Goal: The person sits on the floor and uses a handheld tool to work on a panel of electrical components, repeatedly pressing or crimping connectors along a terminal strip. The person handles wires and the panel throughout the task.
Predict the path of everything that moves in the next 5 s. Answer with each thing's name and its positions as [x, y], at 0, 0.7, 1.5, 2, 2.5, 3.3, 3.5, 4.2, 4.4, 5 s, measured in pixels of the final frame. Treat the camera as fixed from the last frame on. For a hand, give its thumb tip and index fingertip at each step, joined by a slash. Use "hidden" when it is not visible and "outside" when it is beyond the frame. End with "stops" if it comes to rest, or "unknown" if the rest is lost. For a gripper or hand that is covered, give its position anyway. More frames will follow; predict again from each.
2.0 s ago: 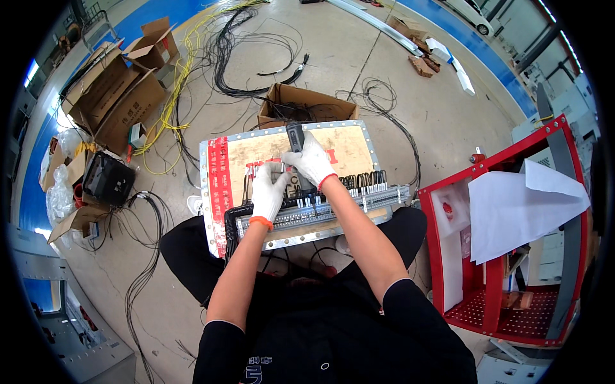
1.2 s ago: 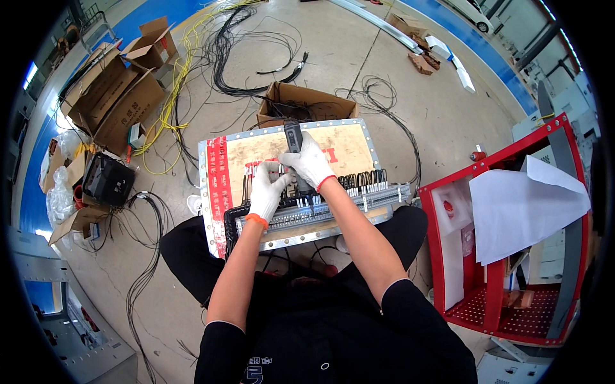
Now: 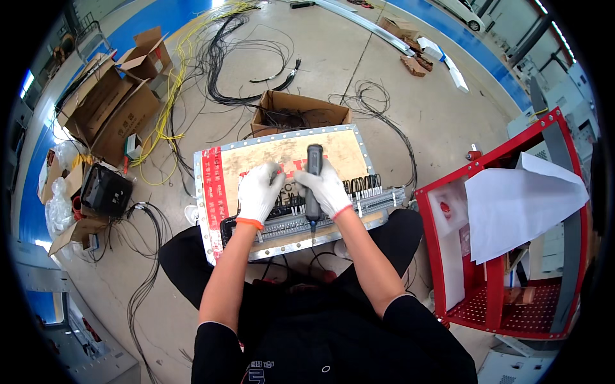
dark gray electric screwdriver: [313, 182] [321, 205] [321, 206] [319, 206] [319, 206] [318, 207] [320, 207] stops
black wire with white label: [281, 173] [275, 189] [270, 206] [272, 200] [276, 207] [273, 213] [282, 209] stops
left hand: [281, 173]/[276, 171] [281, 167]/[277, 181] [264, 215]/[266, 216] [260, 209]/[264, 205] [270, 204]/[273, 207] [270, 214]/[273, 211] [281, 206]/[279, 203] [278, 192]/[273, 203] [278, 193]/[274, 202] [285, 202]/[279, 203]
right hand: [294, 174]/[304, 171] [305, 200]/[315, 193] stops

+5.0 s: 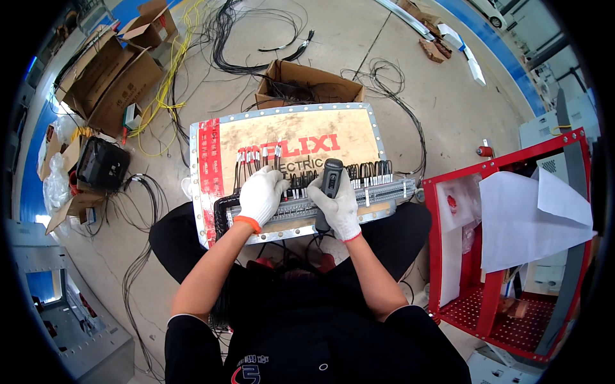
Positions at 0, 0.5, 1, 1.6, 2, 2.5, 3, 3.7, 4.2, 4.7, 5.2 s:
dark gray electric screwdriver: [329, 192] [336, 204] [325, 218] [296, 234] [308, 235] [302, 239] [310, 227] [330, 207] [340, 194] stops
left hand: [287, 183]/[280, 183] [287, 183]/[282, 182] [288, 184]/[283, 185] [291, 186]/[288, 187] [291, 185]/[285, 186] [292, 192]/[284, 194] [293, 194]/[284, 195] [293, 187]/[289, 189] [289, 183]/[281, 182] [284, 176]/[278, 180] [271, 158]/[267, 154]
right hand: [312, 188]/[322, 179] [319, 201]/[336, 181] [298, 216]/[328, 197] [275, 250]/[295, 221] [284, 242]/[310, 224] [275, 252]/[309, 233] [283, 234]/[312, 209] [312, 210]/[330, 188] [333, 183]/[339, 180] stops

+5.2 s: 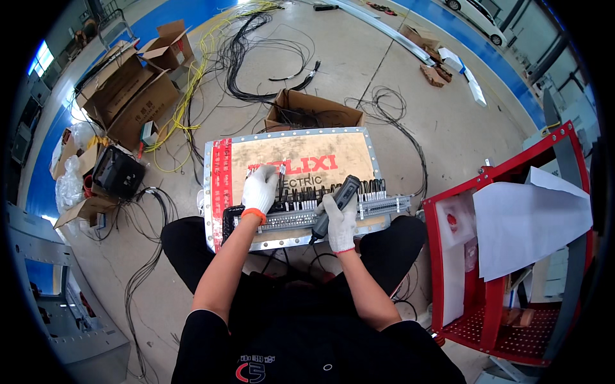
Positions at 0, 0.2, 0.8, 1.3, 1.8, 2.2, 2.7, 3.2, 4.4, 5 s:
dark gray electric screwdriver: [335, 206] [335, 206] [336, 208] [337, 206] [336, 207] [337, 208] [337, 207] [338, 208] [340, 209] [320, 219]
black wire with white label: [279, 176] [282, 174] [283, 176] [281, 177] [279, 177] [276, 180] [280, 182] [286, 199] stops
left hand: [276, 175]/[273, 172] [282, 175]/[276, 171] [279, 177]/[275, 167] [278, 177]/[276, 174] [280, 180]/[282, 177] [273, 177]/[279, 179] [275, 176]/[278, 183] [285, 196]/[278, 192] [288, 197]/[286, 184] [290, 197]/[285, 182]
right hand: [326, 197]/[336, 193] [327, 196]/[335, 194] [330, 197]/[335, 194] [327, 198]/[337, 194] [328, 198]/[336, 194] [328, 198]/[335, 195] [328, 199]/[336, 195] [330, 198]/[335, 194] [340, 197]/[344, 189] [295, 226]/[315, 206]

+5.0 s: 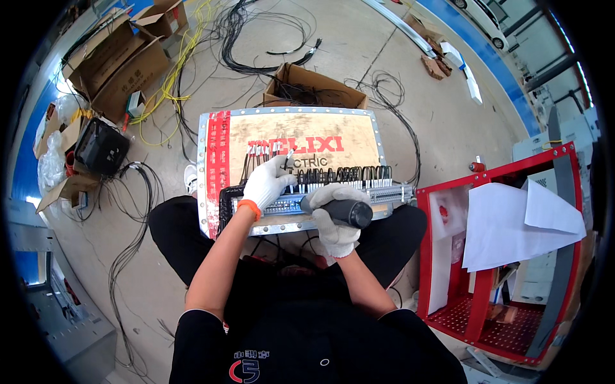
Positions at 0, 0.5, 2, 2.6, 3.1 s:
dark gray electric screwdriver: [338, 208] [325, 216] [332, 218] [319, 228] [317, 228]
right hand: [309, 214]/[334, 193] [300, 232]/[315, 202] [303, 230]/[335, 202] [291, 256]/[329, 227] [285, 253]/[322, 227]

